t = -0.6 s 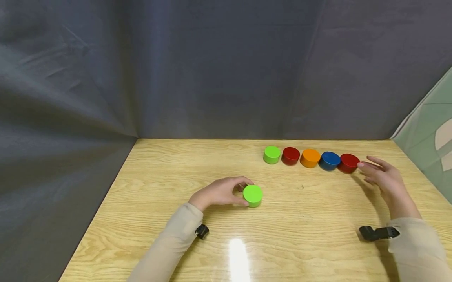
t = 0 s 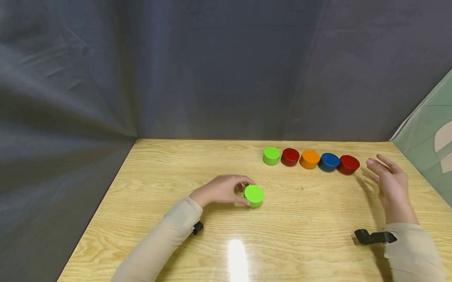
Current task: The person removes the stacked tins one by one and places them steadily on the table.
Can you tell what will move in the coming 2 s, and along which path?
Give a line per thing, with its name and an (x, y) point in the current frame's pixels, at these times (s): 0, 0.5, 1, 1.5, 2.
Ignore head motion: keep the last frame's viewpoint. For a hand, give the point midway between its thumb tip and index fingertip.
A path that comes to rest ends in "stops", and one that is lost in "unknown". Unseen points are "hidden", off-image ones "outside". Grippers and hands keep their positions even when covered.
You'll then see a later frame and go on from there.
round lime green tin: (254, 196) (252, 182) (255, 167) (254, 156) hidden
left hand: (259, 196) (257, 181) (261, 166) (260, 155) unknown

